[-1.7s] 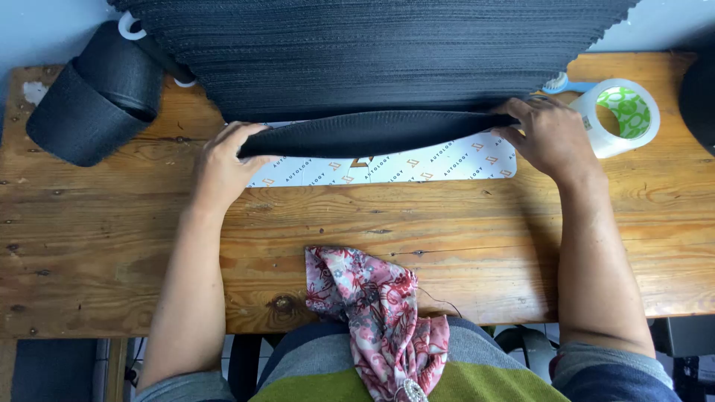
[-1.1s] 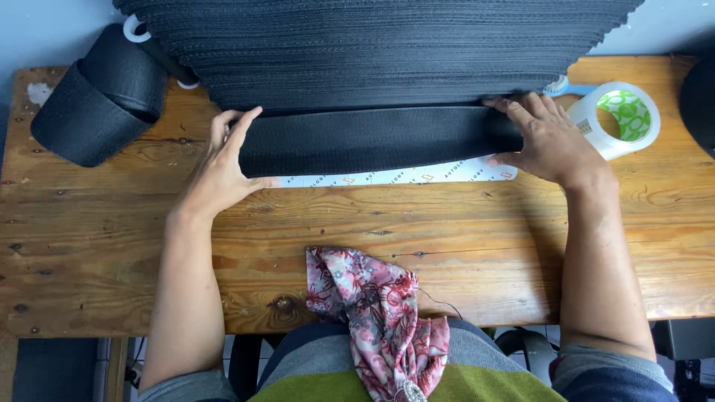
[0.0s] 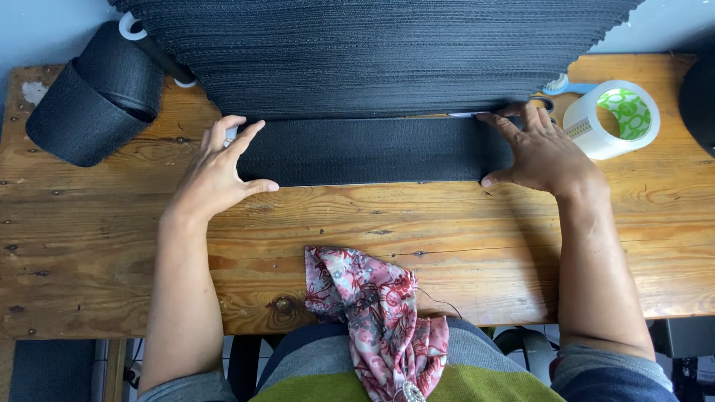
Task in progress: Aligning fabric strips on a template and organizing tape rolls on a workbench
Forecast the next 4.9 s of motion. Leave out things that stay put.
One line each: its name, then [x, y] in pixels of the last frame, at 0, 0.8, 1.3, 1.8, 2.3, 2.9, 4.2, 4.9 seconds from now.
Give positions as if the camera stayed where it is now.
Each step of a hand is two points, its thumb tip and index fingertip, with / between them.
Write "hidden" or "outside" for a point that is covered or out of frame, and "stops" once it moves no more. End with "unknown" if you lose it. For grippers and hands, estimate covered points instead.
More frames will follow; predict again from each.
black fabric strip: [371, 151] [377, 144] [370, 141] [374, 139] [377, 136] [375, 140] [383, 140] [385, 135]
left hand: [274, 188]/[261, 125] [265, 171]/[253, 119] [266, 152]/[252, 147] [267, 150]/[261, 143] [269, 151]/[279, 139] [292, 151]/[292, 145] [311, 148]/[312, 137] [337, 142]/[336, 123]
right hand: [486, 185]/[482, 114] [494, 162]/[495, 122] [498, 138]/[499, 135] [492, 136]/[485, 124] [465, 139]/[464, 127] [459, 137]/[448, 130] [433, 136]/[435, 137] [425, 129]/[430, 127]

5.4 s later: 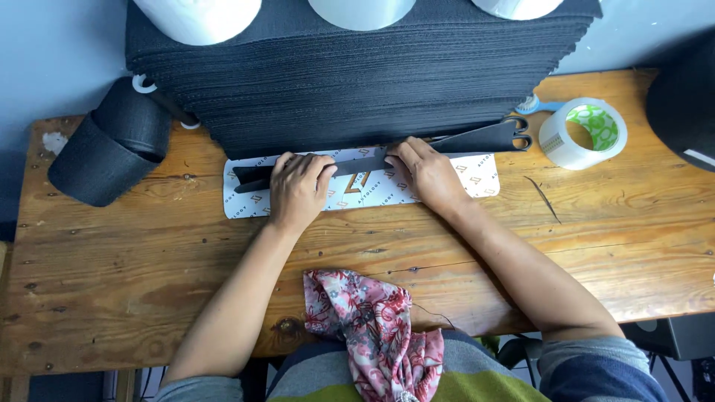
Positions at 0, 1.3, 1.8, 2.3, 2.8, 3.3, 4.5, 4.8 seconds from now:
black fabric strip: [372, 163] [371, 164] [371, 164] [374, 162] [367, 169] [360, 167] [357, 161] [357, 162]
left hand: [336, 167]/[332, 165] [343, 168]/[343, 160] [341, 170]/[339, 166] [281, 170]/[279, 162] [339, 172]/[338, 164] [334, 169]/[333, 164] [324, 171]/[318, 161] [325, 171]/[319, 158]
right hand: [390, 157]/[391, 156] [388, 160]/[391, 157] [384, 162]/[390, 164] [395, 156]/[398, 157] [379, 168]/[382, 160] [390, 172]/[395, 166] [460, 150]/[467, 145] [464, 152]/[466, 143]

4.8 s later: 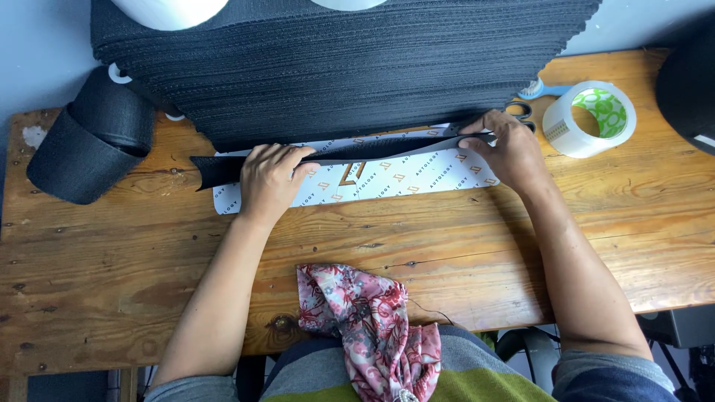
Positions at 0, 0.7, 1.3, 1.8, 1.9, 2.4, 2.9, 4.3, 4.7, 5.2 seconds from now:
black fabric strip: [351, 153] [345, 158] [347, 160] [340, 155] [341, 157] [354, 147] [363, 146] stops
left hand: [317, 164]/[310, 150] [331, 190]/[326, 143] [326, 185]/[326, 150] [316, 165]/[316, 152] [318, 164]/[321, 151] [285, 170]/[280, 141] [263, 171]/[253, 147] [245, 173]/[231, 152] [250, 174]/[232, 154] [247, 183]/[230, 141]
right hand: [463, 141]/[466, 132] [472, 156]/[474, 113] [465, 186]/[470, 112] [469, 168]/[480, 123] [459, 185]/[462, 114] [463, 148]/[482, 128] [477, 145]/[492, 122] [484, 141]/[494, 125] [479, 142]/[491, 124] [489, 153]/[493, 116]

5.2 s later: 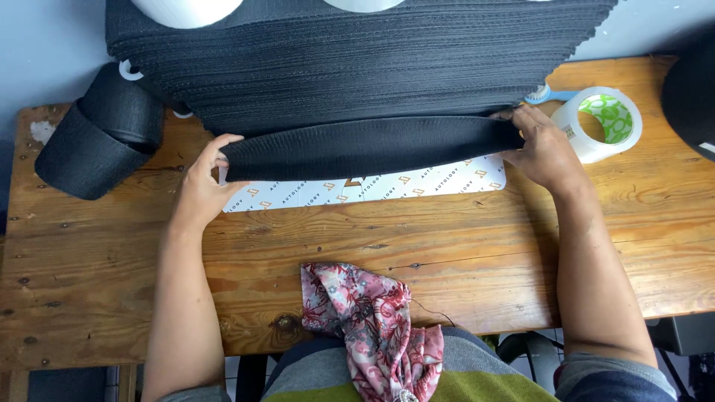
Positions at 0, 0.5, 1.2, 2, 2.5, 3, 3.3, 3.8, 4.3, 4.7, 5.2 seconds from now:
black fabric strip: [371, 147] [365, 156] [368, 157] [367, 151] [368, 150] [366, 156] [369, 164] [371, 169] [354, 168] stops
left hand: [253, 182]/[237, 139] [256, 202]/[232, 136] [248, 197]/[223, 135] [247, 174]/[253, 159] [261, 167]/[262, 160] [261, 176]/[265, 154] [267, 200]/[260, 150] [237, 186]/[235, 159] [212, 169]/[216, 151] [216, 166]/[212, 161] [214, 169]/[214, 165]
right hand: [494, 157]/[499, 119] [478, 180]/[484, 114] [490, 177]/[492, 118] [494, 143]/[489, 127] [487, 145]/[484, 131] [488, 153]/[486, 129] [484, 165]/[481, 118] [506, 142]/[500, 121] [494, 131]/[487, 125] [491, 134]/[493, 132] [497, 143]/[492, 139]

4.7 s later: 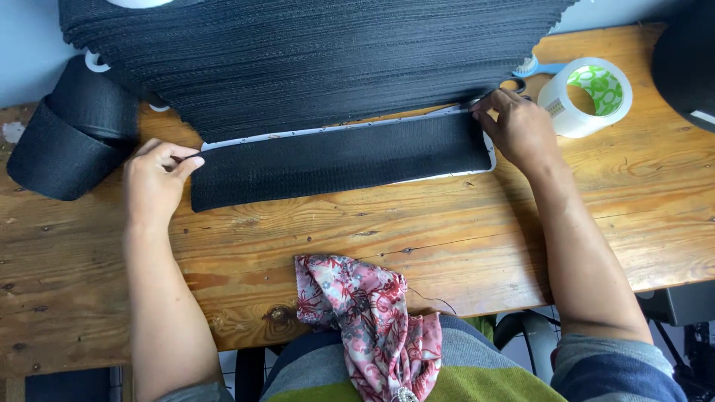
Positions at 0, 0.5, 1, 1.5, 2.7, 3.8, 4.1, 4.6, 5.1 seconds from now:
black fabric strip: [341, 160] [343, 160] [341, 163] [337, 161] [324, 160] [334, 161] [334, 162] [367, 146] [369, 144]
left hand: [199, 161]/[194, 156] [197, 164]/[197, 160] [194, 165]/[195, 153] [186, 160]/[183, 144] [164, 160]/[167, 150] [169, 163]/[172, 157] [170, 165]/[174, 155] [209, 149]/[201, 128] [219, 147]/[210, 126]
right hand: [479, 113]/[482, 111] [486, 122]/[480, 118] [488, 126]/[481, 116] [484, 116]/[484, 105] [475, 121]/[475, 117] [489, 106]/[511, 101] [488, 111]/[502, 90] [528, 99]/[530, 95] [521, 122]/[517, 97]

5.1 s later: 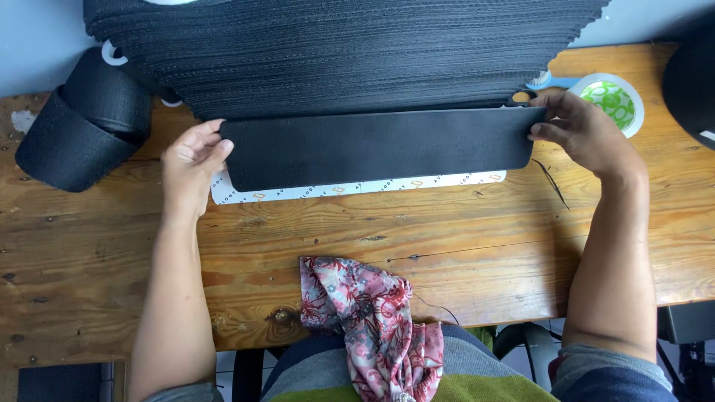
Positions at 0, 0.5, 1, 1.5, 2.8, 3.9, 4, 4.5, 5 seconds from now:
black fabric strip: [380, 147] [385, 142] [368, 143] [351, 145] [347, 147] [347, 139] [347, 140] [346, 140] [352, 151]
left hand: [230, 143]/[221, 122] [233, 139]/[223, 130] [215, 146]/[209, 141] [198, 151]/[186, 148] [196, 158]/[204, 147] [209, 156]/[208, 156] [207, 154]/[206, 153] [209, 150]/[208, 150] [207, 175]/[205, 172]
right hand: [533, 133]/[530, 107] [539, 118]/[550, 120] [522, 122]/[531, 116] [498, 126]/[508, 121] [489, 174]/[483, 139] [493, 140]/[499, 153] [493, 138]/[499, 152] [490, 133]/[495, 146] [507, 146]/[501, 149]

